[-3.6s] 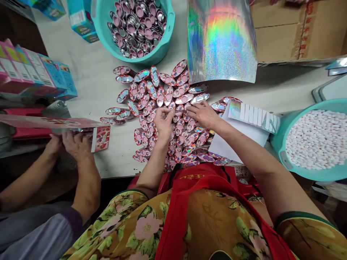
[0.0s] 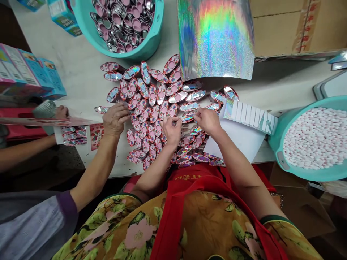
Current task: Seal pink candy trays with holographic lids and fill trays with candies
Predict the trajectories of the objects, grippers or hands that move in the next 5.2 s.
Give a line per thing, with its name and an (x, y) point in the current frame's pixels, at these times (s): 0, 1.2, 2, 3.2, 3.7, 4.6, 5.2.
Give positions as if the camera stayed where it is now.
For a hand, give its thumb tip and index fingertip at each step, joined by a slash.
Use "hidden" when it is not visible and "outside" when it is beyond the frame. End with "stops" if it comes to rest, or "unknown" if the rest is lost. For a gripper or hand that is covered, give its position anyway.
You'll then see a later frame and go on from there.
holographic sticker sheet with white backing: (242, 130) (235, 133) (240, 131) (240, 131) (240, 131) (283, 190) (277, 195)
right hand: (196, 116)/(196, 118) (236, 106)/(239, 106) (202, 138)/(204, 140) (204, 135)/(202, 135) (216, 133)/(214, 122) outside outside

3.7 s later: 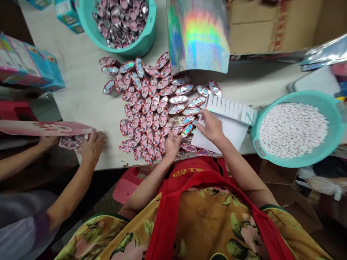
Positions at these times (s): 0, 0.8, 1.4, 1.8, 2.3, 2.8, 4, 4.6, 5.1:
holographic sticker sheet with white backing: (225, 123) (258, 172) (256, 181) (243, 183) (253, 190) (249, 195) (258, 211) (248, 206) (244, 200)
left hand: (182, 134)/(178, 137) (215, 148)/(215, 143) (236, 189)/(232, 178) (249, 216)/(242, 201) (244, 214)/(237, 186) (242, 232)/(239, 213) (226, 233)/(224, 235) (226, 228)/(223, 218) (229, 220)/(221, 199)
right hand: (202, 122)/(201, 113) (315, 248)/(315, 250) (307, 248)/(313, 237) (298, 207)/(281, 178) (288, 237)/(307, 225) (284, 239)/(299, 232) (286, 255)/(294, 256) (278, 245)/(286, 242) (279, 235)/(283, 232)

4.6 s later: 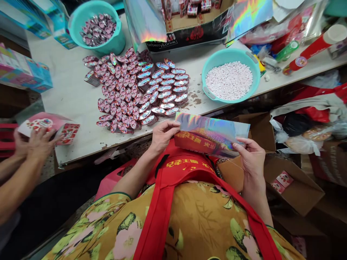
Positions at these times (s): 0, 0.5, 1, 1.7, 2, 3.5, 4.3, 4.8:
holographic sticker sheet with white backing: (211, 135) (207, 131) (215, 124) (224, 140) (231, 133) (215, 138) (204, 121) (194, 122)
left hand: (180, 128)/(178, 126) (182, 124)/(173, 108) (222, 114)/(222, 113) (250, 132)/(246, 128) (236, 122)/(230, 118) (206, 139)/(204, 139) (142, 126)/(121, 127) (137, 118)/(116, 114)
right hand: (232, 144)/(237, 140) (229, 133)/(231, 130) (226, 129)/(229, 125) (246, 142)/(252, 141) unknown

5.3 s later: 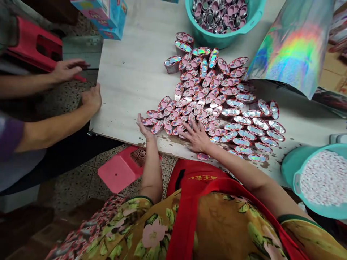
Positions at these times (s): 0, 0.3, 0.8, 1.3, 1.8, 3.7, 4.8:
holographic sticker sheet with white backing: (235, 173) (235, 177) (236, 182) stops
cluster of unsealed pink candy trays: (192, 101) (196, 97) (199, 78) (200, 82) stops
bunch of sealed pink candy trays: hidden hidden (216, 147) (218, 147) (232, 154) (191, 137) (136, 116)
left hand: (139, 123)/(139, 115) (160, 107)/(160, 100) (161, 83)/(156, 79) (208, 137)/(209, 132) (210, 151)/(210, 135) (182, 148)/(182, 132) (142, 125)/(128, 116)
right hand: (188, 147)/(179, 130) (188, 138)/(182, 119) (194, 117)/(197, 96) (219, 137)/(220, 131) (247, 161)/(260, 145) (198, 160)/(212, 132) (148, 130)/(144, 103)

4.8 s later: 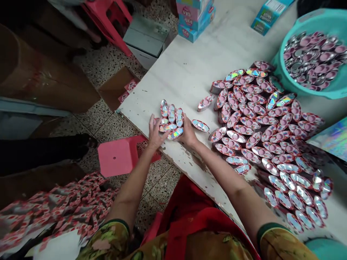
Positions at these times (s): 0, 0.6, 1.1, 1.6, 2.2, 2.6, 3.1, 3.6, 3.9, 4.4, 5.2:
bunch of sealed pink candy trays: (171, 121) (164, 99) (164, 99) (164, 99) (164, 99) (164, 99) (164, 99) (164, 99) (164, 99) (156, 83) (158, 82)
sealed pink candy tray: (200, 126) (198, 128) (181, 124) (181, 124) (181, 124) (181, 124) (181, 124) (181, 124) (181, 124) hidden hidden
bunch of sealed pink candy trays: (290, 209) (290, 209) (290, 209) (292, 211) (290, 214) (282, 217) (243, 203) (190, 153) (179, 121) (179, 93) (217, 113)
small bunch of sealed pink candy trays: (239, 164) (239, 164) (239, 164) (239, 164) (239, 164) (239, 164) (239, 164) (239, 164) (239, 164) (239, 164) (240, 177)
left hand: (170, 132)/(162, 117) (199, 133)/(193, 120) (225, 168)/(235, 152) (268, 204)/(290, 209) (268, 205)/(290, 212) (259, 208)/(284, 216) (220, 194)/(236, 196) (177, 145)/(187, 145) (166, 120)/(176, 115) (168, 107)/(170, 93) (236, 180)/(243, 168)
right hand: (173, 138)/(183, 111) (218, 191)/(215, 184) (283, 229)/(324, 227) (274, 223)/(304, 207) (269, 218)/(300, 209) (261, 221)/(283, 207) (232, 212)/(245, 194) (186, 164)/(195, 146) (176, 133)/(184, 114) (178, 123)/(184, 104) (250, 190)/(247, 179)

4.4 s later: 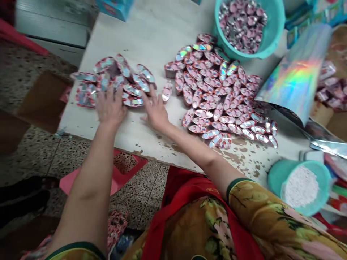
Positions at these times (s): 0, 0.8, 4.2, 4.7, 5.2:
bunch of sealed pink candy trays: (132, 87) (176, 96) stops
small bunch of sealed pink candy trays: (218, 139) (220, 147) hidden hidden hidden
sealed pink candy tray: (184, 53) (184, 53) (179, 55) (175, 55) (153, 60)
left hand: (128, 106)/(123, 89) (217, 150)/(219, 139) (187, 59)/(184, 52) (186, 57)/(183, 54) (159, 60)/(157, 50)
right hand: (146, 119)/(144, 97) (229, 153)/(225, 145) (255, 142)/(276, 129) (252, 145)/(272, 127) (255, 142)/(270, 130)

